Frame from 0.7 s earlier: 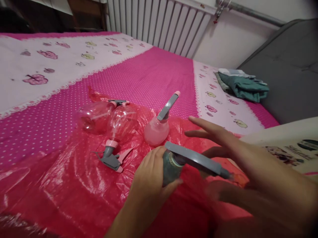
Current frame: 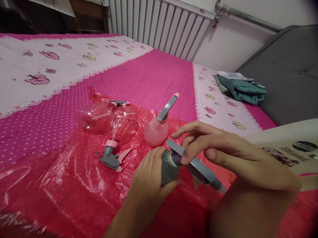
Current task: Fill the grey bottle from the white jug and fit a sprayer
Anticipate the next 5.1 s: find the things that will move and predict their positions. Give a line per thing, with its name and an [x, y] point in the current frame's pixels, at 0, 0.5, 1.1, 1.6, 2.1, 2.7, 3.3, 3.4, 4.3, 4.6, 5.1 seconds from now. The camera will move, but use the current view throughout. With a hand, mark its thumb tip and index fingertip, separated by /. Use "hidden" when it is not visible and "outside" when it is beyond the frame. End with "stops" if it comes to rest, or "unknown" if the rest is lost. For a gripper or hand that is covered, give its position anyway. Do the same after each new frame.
grey sprayer head with green trigger: [193, 165] [171, 156] [174, 162] [182, 154] [184, 145] [184, 142] [185, 146] [185, 146] [194, 156] [193, 158] [191, 152]
left hand: [174, 176]/[170, 152] [174, 177]/[168, 150] [174, 176]/[170, 150] [175, 177]/[169, 153] [176, 178]/[171, 155] [179, 178]/[170, 152] [180, 177]/[174, 154] [178, 175]/[176, 157] [174, 182]/[180, 160] [172, 181]/[175, 156] [176, 181]/[167, 152]
right hand: [199, 156]/[183, 166] [185, 153]/[172, 146] [189, 153]/[183, 153] [202, 149]/[192, 147] [201, 147]/[193, 148] [194, 148]/[188, 152] [197, 152]/[192, 158] [198, 153]/[193, 161] [188, 167]/[173, 149] [189, 166]/[183, 150] [184, 151]/[188, 154]

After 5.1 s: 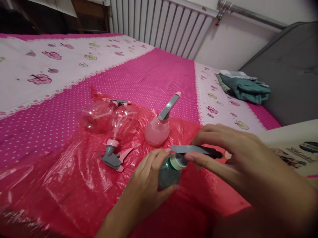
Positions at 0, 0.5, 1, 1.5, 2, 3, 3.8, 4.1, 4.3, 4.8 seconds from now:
grey sprayer head with green trigger: [194, 152] [201, 154] [193, 156] [197, 154] [201, 161] [199, 165] [182, 150] [183, 146] [189, 163] [200, 170]
grey-green translucent bottle: [168, 174] [170, 172] [168, 171] [172, 172] [171, 169] [169, 167] [171, 171] [170, 170] [171, 166] [171, 171]
left hand: [178, 181]/[169, 151] [177, 183]/[169, 151] [180, 181]/[167, 150] [177, 175]/[188, 171] [176, 172]/[189, 165] [176, 176]/[183, 166] [182, 179]/[167, 152] [184, 180]/[168, 153] [184, 179]/[172, 154] [186, 187]/[172, 154]
right hand: [186, 150]/[190, 154] [186, 153]/[191, 150] [184, 154]/[191, 156] [188, 147]/[186, 137] [227, 148]/[200, 133] [201, 146]/[181, 151] [189, 157]/[184, 159] [186, 154]/[187, 157] [194, 151]/[181, 153] [181, 167]/[179, 146]

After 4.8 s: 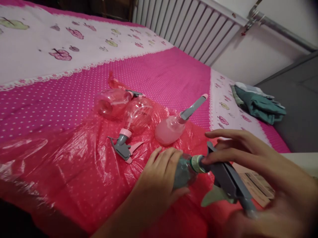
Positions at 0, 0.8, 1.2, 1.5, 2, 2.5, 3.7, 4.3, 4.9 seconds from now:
grey sprayer head with green trigger: [224, 177] [220, 168] [224, 166] [227, 153] [235, 147] [232, 154] [229, 159] [229, 157] [220, 159]
left hand: [199, 191]/[185, 155] [196, 187]/[187, 156] [194, 189]/[187, 156] [193, 187]/[187, 155] [188, 182]/[187, 155] [186, 182]/[185, 153] [189, 183]/[184, 153] [189, 183]/[184, 152] [179, 176]/[181, 148]
right hand: [203, 170]/[198, 148] [235, 168]/[219, 162] [239, 164]/[221, 162] [239, 160]/[233, 168] [246, 160]/[236, 153] [238, 156]/[226, 144] [224, 159]/[220, 145] [225, 155]/[223, 146] [213, 154]/[217, 155]

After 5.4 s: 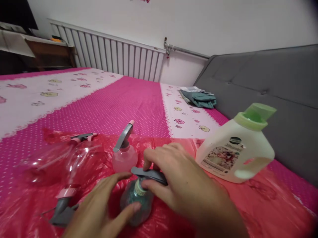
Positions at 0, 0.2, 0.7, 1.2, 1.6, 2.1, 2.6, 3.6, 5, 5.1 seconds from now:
grey sprayer head with green trigger: [149, 176] [151, 177] [151, 185] [147, 190] [148, 193] [148, 200] [142, 202] [153, 190] [138, 200] [137, 202]
grey-green translucent bottle: [136, 204] [139, 206] [135, 211] [133, 213] [133, 213] [130, 210] [128, 212] [130, 211] stops
left hand: [130, 202]/[128, 174] [146, 202]/[148, 175] [147, 200]/[152, 175] [140, 202]/[147, 190] [140, 200]/[146, 186] [141, 203]/[143, 174] [141, 197]/[143, 179] [146, 198]/[145, 180] [144, 198]/[154, 180] [144, 200]/[152, 180]
right hand: [145, 181]/[147, 174] [146, 181]/[144, 174] [141, 189]/[147, 186] [156, 175]/[137, 165] [122, 199]/[118, 175] [128, 208]/[125, 189] [137, 196]/[136, 188] [136, 197]/[138, 187] [138, 193]/[138, 186] [136, 194]/[138, 188]

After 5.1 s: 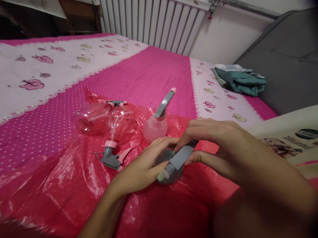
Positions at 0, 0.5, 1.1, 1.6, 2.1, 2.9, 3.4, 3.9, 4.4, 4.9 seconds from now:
grey sprayer head with green trigger: [179, 161] [190, 159] [182, 150] [182, 146] [184, 152] [184, 151] [183, 153] [178, 148] [180, 138] [185, 137]
grey-green translucent bottle: [167, 167] [164, 164] [167, 170] [168, 170] [168, 173] [168, 173] [168, 173] [170, 170] [177, 171] [177, 171]
left hand: [181, 161]/[189, 147] [180, 167]/[185, 144] [182, 165]/[182, 151] [184, 161]/[185, 151] [187, 168]/[184, 158] [191, 166]/[184, 161] [184, 165]/[186, 161] [180, 160]/[178, 129] [192, 139]/[192, 125] [181, 135]/[191, 129]
right hand: [178, 153]/[179, 150] [190, 149]/[188, 149] [186, 149]/[192, 151] [180, 155]/[190, 146] [177, 167]/[177, 129] [189, 149]/[191, 151] [178, 161]/[177, 152] [176, 153]/[179, 148] [176, 140]/[172, 131] [175, 137]/[180, 130]

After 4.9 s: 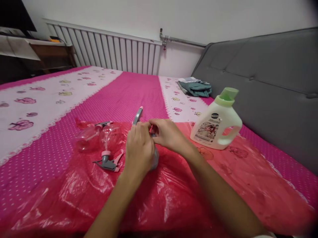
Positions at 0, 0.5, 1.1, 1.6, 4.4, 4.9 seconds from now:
grey sprayer head with green trigger: [152, 134] [154, 136] [155, 140] [154, 148] [141, 143] [143, 139]
grey-green translucent bottle: [155, 158] [155, 155] [153, 159] [153, 164] hidden hidden
left hand: [147, 133]/[153, 129] [148, 133]/[154, 130] [156, 140]/[155, 141] [150, 146]/[155, 146] [162, 147]/[167, 140] [166, 151]/[171, 147]
right hand: [148, 136]/[150, 132] [147, 160]/[155, 136] [148, 161]/[152, 143] [142, 172]/[146, 149] [147, 165]/[146, 149] unknown

